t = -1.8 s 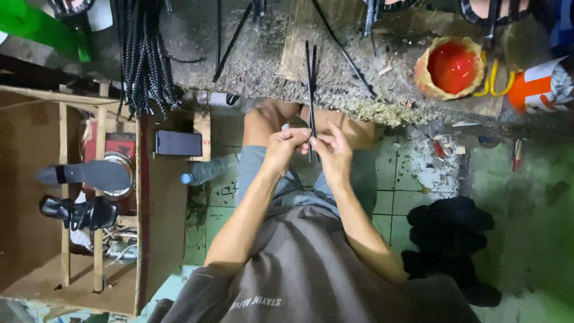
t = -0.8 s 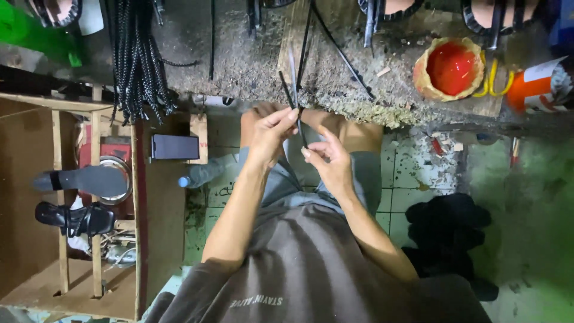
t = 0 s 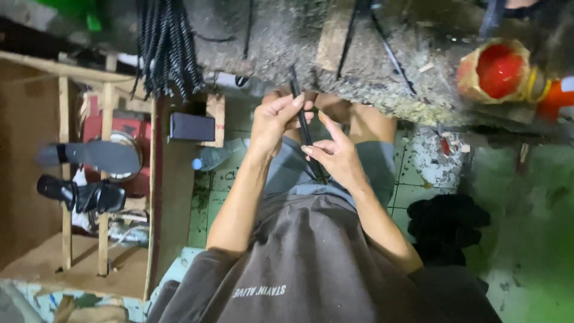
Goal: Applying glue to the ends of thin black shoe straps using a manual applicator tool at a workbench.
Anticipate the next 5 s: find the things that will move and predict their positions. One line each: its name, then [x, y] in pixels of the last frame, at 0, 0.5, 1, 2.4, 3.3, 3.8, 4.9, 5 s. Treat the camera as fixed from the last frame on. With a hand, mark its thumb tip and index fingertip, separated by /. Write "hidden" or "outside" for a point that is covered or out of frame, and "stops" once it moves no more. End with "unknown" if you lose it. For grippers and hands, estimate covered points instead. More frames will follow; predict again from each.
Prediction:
bunch of thin black straps: [303, 124] [309, 144] [320, 151] [349, 129] [361, 154] [362, 161] [357, 168] [359, 168]
left hand: [304, 101]/[305, 99] [315, 122]/[318, 119] [328, 123]/[331, 122] [360, 99]/[356, 105] [376, 134]/[376, 141] [387, 131]/[386, 131] [382, 148]/[388, 134] [381, 148]/[387, 134]
right hand: [307, 147]/[325, 109] [314, 112]/[331, 67] [328, 116]/[339, 64] [359, 151]/[375, 113] [538, 67]/[565, 53] [526, 99]/[494, 113] [418, 132]/[401, 130] [419, 131]/[404, 129]

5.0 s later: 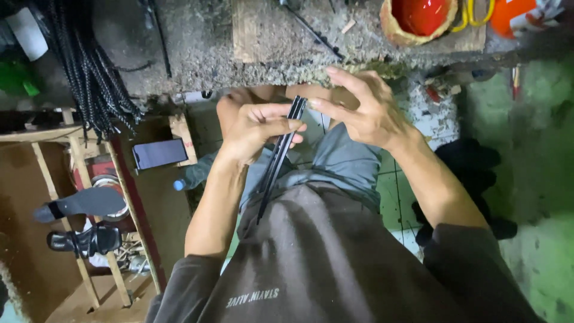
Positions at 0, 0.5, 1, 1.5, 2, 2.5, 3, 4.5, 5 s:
bunch of thin black straps: [283, 153] [283, 127] [264, 110] [290, 143] [283, 131] [288, 131] [293, 125] [289, 145] [288, 150]
left hand: [296, 127]/[302, 110] [282, 101]/[284, 90] [246, 76]/[245, 68] [291, 144]/[291, 143] [285, 126]/[290, 130] [289, 132]/[290, 130] [292, 132]/[292, 128] [297, 130]/[303, 127] [303, 132]/[302, 137]
right hand: [339, 95]/[313, 100] [309, 103]/[322, 55] [278, 146]/[288, 105] [302, 149]/[274, 105] [296, 117]/[329, 70] [292, 103]/[316, 63] [296, 94]/[318, 54] [291, 114]/[310, 63] [290, 115]/[305, 64]

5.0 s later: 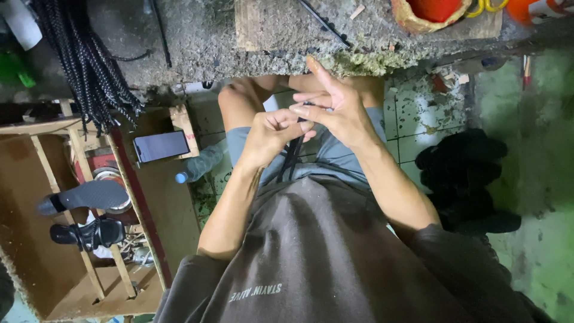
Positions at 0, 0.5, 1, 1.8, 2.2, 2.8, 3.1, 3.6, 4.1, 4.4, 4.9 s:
bunch of thin black straps: [295, 145] [279, 155] [283, 154] [286, 150] [273, 131] [228, 113] outside hidden hidden hidden hidden
left hand: [311, 127]/[310, 132] [300, 131]/[303, 117] [300, 136]/[303, 119] [299, 134]/[301, 119] [275, 99]/[269, 82] [158, 58]/[134, 39] [100, 47]/[87, 34] [117, 39]/[103, 26] [109, 36]/[100, 28] [148, 28]/[132, 31] [148, 26]/[146, 26]
right hand: [297, 108]/[314, 55] [328, 98]/[304, 104] [333, 90]/[309, 93] [326, 91]/[301, 99] [283, 142]/[299, 94] [222, 123]/[231, 66] outside outside outside outside [283, 18]/outside

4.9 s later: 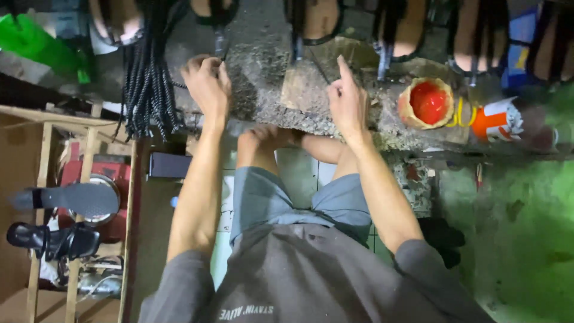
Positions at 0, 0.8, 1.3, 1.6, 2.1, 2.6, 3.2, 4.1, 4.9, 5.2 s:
pair of thin black straps: [320, 70] [324, 152] [290, 168] [276, 168] [285, 170] [317, 189] [317, 180] [309, 173] [299, 174] [293, 172]
left hand: [225, 69]/[223, 68] [319, 163]/[315, 156] [286, 153]/[285, 146] [270, 147]/[270, 141] [288, 153]/[287, 147] [324, 181]/[325, 174] [237, 228]/[237, 221] [122, 264]/[117, 262] [135, 258]/[133, 260] [126, 263]/[126, 261]
right hand: [331, 92]/[341, 61] [322, 153]/[341, 131] [288, 177]/[305, 138] [276, 182]/[288, 140] [294, 178]/[311, 138] [325, 164]/[350, 131] [327, 159]/[354, 134] [298, 158]/[318, 133] [284, 156]/[310, 133] [273, 155]/[300, 128]

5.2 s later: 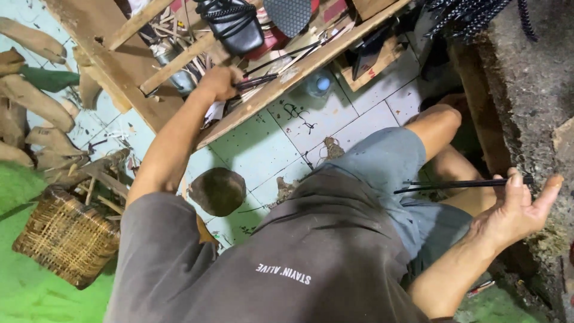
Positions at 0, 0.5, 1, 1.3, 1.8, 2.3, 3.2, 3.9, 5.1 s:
pair of thin black straps: [462, 185] [465, 195] [471, 190] [402, 178] [426, 192] [431, 197] [430, 203] [436, 192] [438, 193]
loose bunch of black strap pieces: [256, 81] [271, 66] [250, 86] [321, 139] [394, 178] [404, 180] [429, 153] [428, 174] [434, 139]
left hand: [230, 90]/[228, 87] [248, 73]/[253, 76] [248, 100]/[248, 92] [340, 158]/[336, 163] [412, 194]/[412, 192] [419, 200]/[420, 198] [432, 171]/[436, 167] [434, 190]/[438, 178] [417, 167]/[426, 161]
right hand: [513, 175]/[558, 179] [513, 189]/[554, 195] [526, 184]/[571, 186] [459, 142]/[492, 118] [474, 163]/[493, 143] [479, 169]/[496, 152] [477, 187]/[485, 177] [471, 170]/[488, 153] [479, 173]/[498, 160]

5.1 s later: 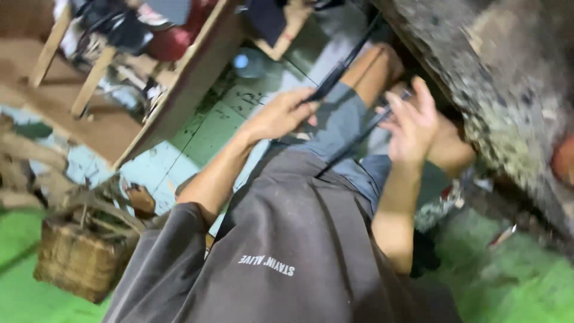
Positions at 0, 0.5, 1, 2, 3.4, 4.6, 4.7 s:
pair of thin black straps: [363, 135] [350, 131] [347, 136] [364, 157] [274, 120] [355, 117] [365, 119]
loose bunch of black strap pieces: [334, 76] [244, 73] [170, 70] hidden hidden hidden hidden
single thin black strap: hidden hidden hidden hidden [261, 104] [352, 104] [361, 110]
left hand: [312, 109]/[322, 101] [168, 41]/[162, 15] [82, 63]/[94, 66] [103, 32]/[94, 27] [255, 138]/[258, 129] [342, 141]/[343, 132] [350, 145]/[352, 136]
right hand: [394, 100]/[417, 81] [371, 93]/[394, 75] [370, 98]/[390, 85] [395, 138]/[415, 130] [273, 64]/[294, 33] [378, 75]/[400, 54] [390, 78]/[414, 59]

